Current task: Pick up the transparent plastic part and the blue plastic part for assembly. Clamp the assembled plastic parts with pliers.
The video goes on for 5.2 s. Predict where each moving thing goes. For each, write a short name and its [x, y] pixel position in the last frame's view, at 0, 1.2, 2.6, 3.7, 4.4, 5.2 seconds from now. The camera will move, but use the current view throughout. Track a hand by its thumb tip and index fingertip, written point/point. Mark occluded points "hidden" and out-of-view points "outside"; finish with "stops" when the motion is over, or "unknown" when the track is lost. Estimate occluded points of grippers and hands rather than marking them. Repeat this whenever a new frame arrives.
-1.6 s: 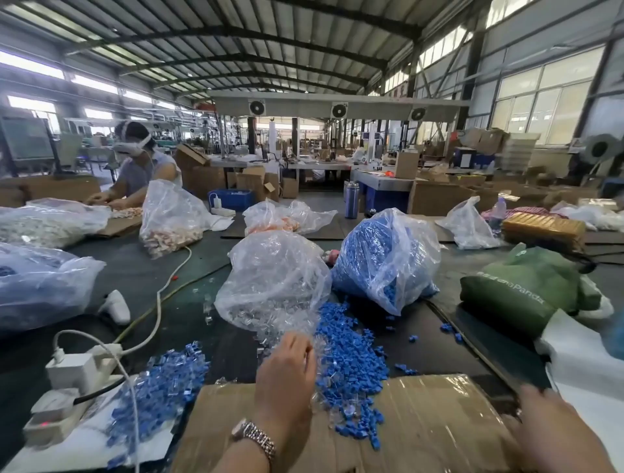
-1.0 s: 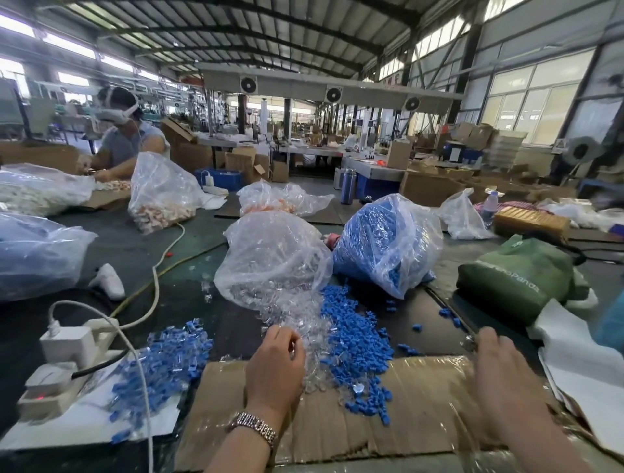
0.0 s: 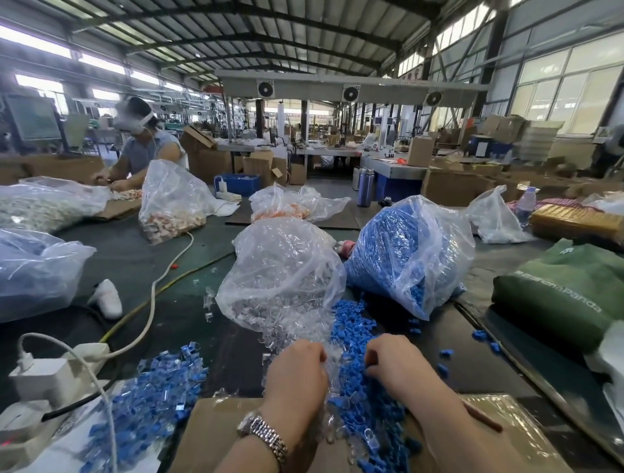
red-handled pliers: [462, 405] [462, 405] [422, 383] [376, 397] [375, 397] [419, 378]
blue plastic part: hidden [342, 363] [339, 361] [335, 351] [331, 352] [239, 347]
left hand: [320, 348]/[328, 351] [340, 369]/[332, 355] [330, 369]/[330, 353] [330, 355]/[324, 338] [325, 358]/[323, 342] [229, 345]/[233, 339]
right hand: [367, 369]/[368, 369] [342, 361]/[347, 357] [404, 406]/[435, 397] [348, 394]/[362, 418] [336, 382]/[353, 411] [409, 381]/[426, 377]

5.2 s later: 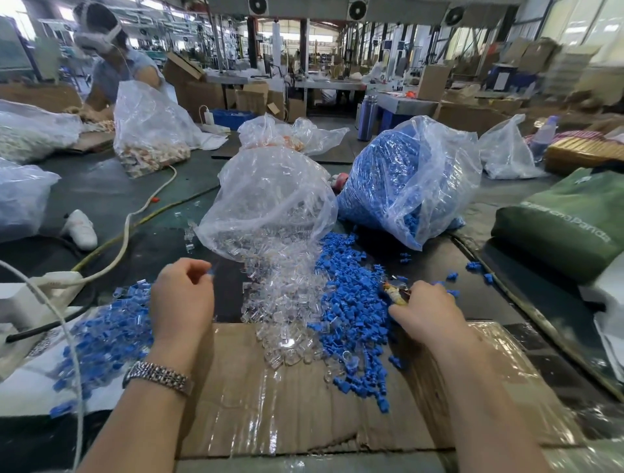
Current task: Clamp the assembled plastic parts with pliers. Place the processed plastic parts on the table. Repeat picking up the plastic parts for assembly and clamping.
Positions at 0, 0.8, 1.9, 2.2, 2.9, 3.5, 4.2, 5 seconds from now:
red-handled pliers: [402, 300] [441, 328] [441, 328] [441, 328] [399, 298] [345, 306] stops
blue plastic part: [210, 272] [215, 299] stops
blue plastic part: hidden hidden [324, 287] [323, 291] [317, 283] [307, 269] [312, 273] [314, 275]
transparent plastic part: hidden hidden [317, 289] [317, 290] [309, 283] [301, 272] [307, 276] hidden
left hand: [204, 272]/[209, 267] [290, 308]/[288, 300] [318, 291]/[324, 283] [320, 299]/[321, 287] [313, 292]/[317, 280] [303, 279]/[304, 266] [309, 284]/[309, 273] [311, 287]/[315, 277]
right hand: [394, 308]/[413, 305] [347, 293]/[350, 291] [325, 284]/[325, 288] [325, 287]/[325, 291] [387, 309]/[409, 315] [326, 315]/[337, 336] [324, 315]/[340, 332] [325, 315]/[344, 334]

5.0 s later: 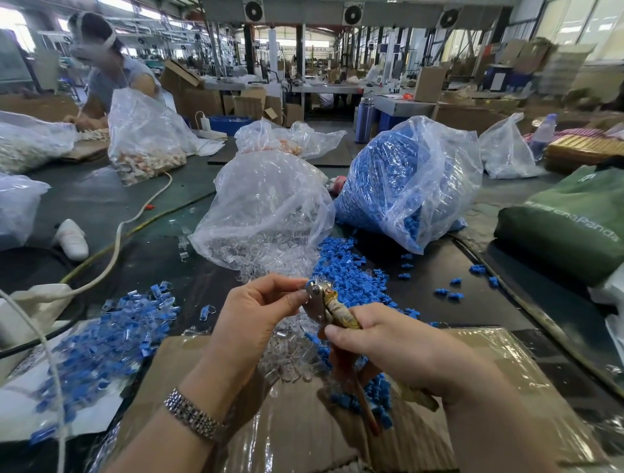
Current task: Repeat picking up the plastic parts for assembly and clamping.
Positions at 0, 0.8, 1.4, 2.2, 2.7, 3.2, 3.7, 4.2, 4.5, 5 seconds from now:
red-handled pliers: [339, 324] [385, 286] [393, 298] [435, 324] [435, 324] [435, 324] [435, 324] [435, 324] [396, 304] [340, 318]
blue plastic part: [308, 286] [292, 276] [304, 289] [239, 304] [204, 312] stops
transparent plastic part: hidden [291, 282] [298, 289] [241, 301] [210, 308] stops
blue plastic part: hidden hidden hidden hidden [334, 284] [310, 291] [313, 297] [316, 292] [311, 288] [302, 276]
transparent plastic part: hidden hidden hidden hidden [300, 294] [303, 290] [308, 297] [308, 292] [304, 289] [300, 282]
left hand: [307, 297]/[311, 286] [289, 285]/[295, 273] [296, 300]/[306, 288] [250, 320]/[256, 302] [302, 306]/[300, 291] [305, 288]/[313, 288] [315, 306]/[317, 292] [312, 304]/[317, 291] [310, 301]/[313, 287] [299, 290]/[303, 274]
right hand: [322, 327]/[342, 348] [368, 293]/[392, 314] [372, 302]/[396, 286] [345, 305]/[342, 304] [335, 283]/[335, 287] [314, 293]/[313, 291] [318, 295]/[319, 297] [360, 290]/[378, 277] [389, 314]/[407, 318] [324, 326]/[335, 351]

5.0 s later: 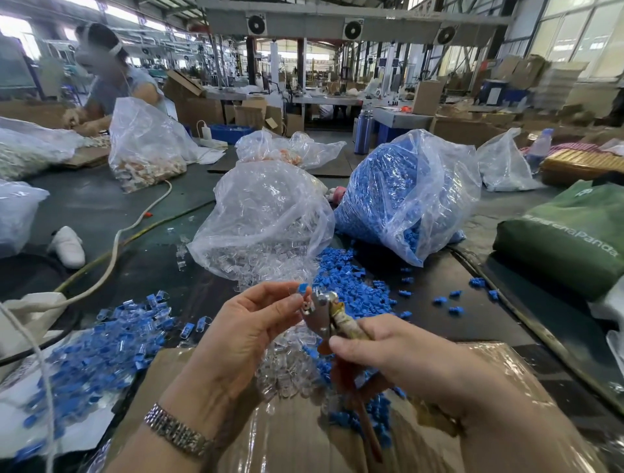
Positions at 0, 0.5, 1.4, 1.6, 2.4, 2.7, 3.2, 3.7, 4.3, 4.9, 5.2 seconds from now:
red-handled pliers: [343, 336] [340, 338] [410, 322] [404, 311] [453, 347] [453, 347] [453, 347] [453, 347] [453, 347] [409, 320] [394, 320]
blue plastic part: hidden hidden hidden hidden [346, 301] [328, 300] [314, 313] [318, 317] [320, 321] [313, 307] [298, 290]
transparent plastic part: hidden hidden hidden hidden [294, 306] [313, 307] [307, 309] [313, 317] [314, 318] [304, 306] [297, 296]
left hand: [299, 303]/[303, 287] [307, 306]/[308, 292] [246, 342]/[255, 329] [263, 336]/[265, 330] [292, 320]/[295, 304] [306, 316]/[314, 307] [306, 307]/[314, 311] [315, 324]/[325, 311] [318, 330]/[327, 315] [306, 316]/[314, 303] [292, 304]/[298, 292]
right hand: [324, 341]/[335, 367] [309, 326]/[332, 364] [403, 332]/[423, 333] [387, 320]/[409, 303] [344, 301]/[350, 306] [331, 305]/[328, 297] [323, 310]/[316, 306] [323, 312]/[321, 314] [326, 320]/[324, 321] [404, 337]/[423, 342] [369, 316]/[371, 337]

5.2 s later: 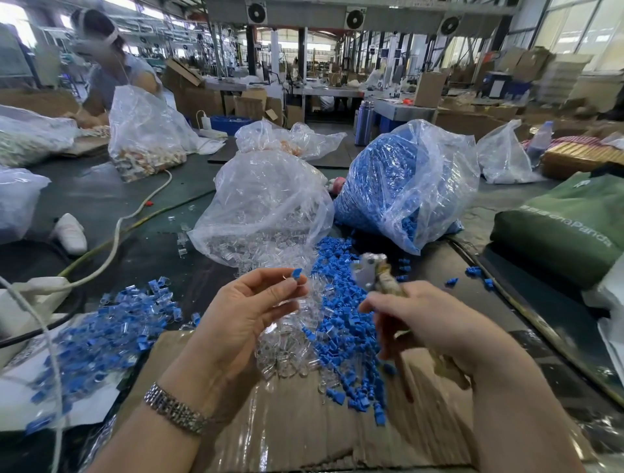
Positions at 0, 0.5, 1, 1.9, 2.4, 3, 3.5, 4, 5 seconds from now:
red-handled pliers: [390, 302] [341, 324] [330, 319] [393, 297] [444, 332] [444, 332] [444, 332] [444, 332] [395, 305]
blue plastic part: [296, 273] [308, 284] [300, 280] hidden hidden hidden hidden hidden hidden
left hand: [291, 286]/[297, 276] [308, 293]/[311, 281] [297, 289]/[303, 276] [259, 310]/[263, 308] [267, 300]/[268, 299] [296, 301]/[303, 292] [301, 299]/[307, 287] [316, 308]/[321, 297] [308, 303]/[312, 288]
right hand: [366, 300]/[368, 320] [317, 324]/[327, 352] [302, 309]/[315, 350] [372, 302]/[392, 284] [357, 309]/[354, 306] [361, 280]/[363, 287] [327, 286]/[324, 286] [322, 295]/[321, 295] [387, 316]/[410, 319]

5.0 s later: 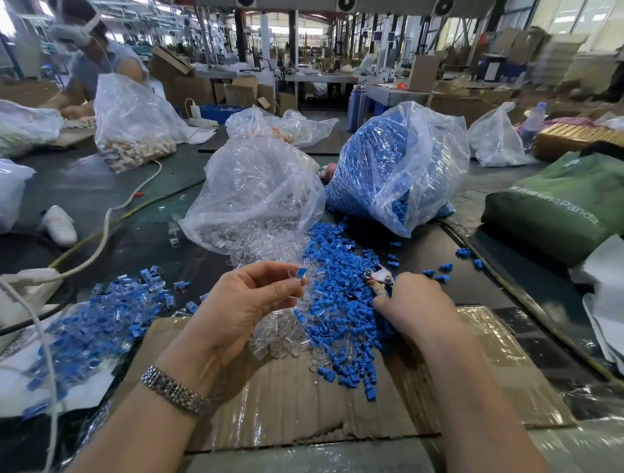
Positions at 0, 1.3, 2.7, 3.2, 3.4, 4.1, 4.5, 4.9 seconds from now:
red-handled pliers: [384, 287] [316, 306] [429, 312] stops
transparent plastic part: [296, 276] [284, 267] hidden hidden hidden hidden hidden hidden
blue plastic part: hidden hidden hidden hidden hidden [341, 272] [311, 277] [307, 281]
transparent plastic part: hidden hidden hidden [264, 280] [286, 281] [299, 281] stops
left hand: [296, 286]/[301, 272] [287, 276]/[289, 263] [257, 295]/[259, 289] [260, 285]/[264, 273] [281, 283]/[280, 277] [295, 295]/[302, 276] [305, 297]/[307, 275] [304, 296]/[309, 276]
right hand: [377, 298]/[399, 300] [296, 292]/[308, 330] [338, 299]/[340, 298] [338, 299]/[345, 296] [340, 295]/[341, 295] [341, 271]/[336, 271] [312, 275]/[314, 268] [309, 277]/[310, 278]

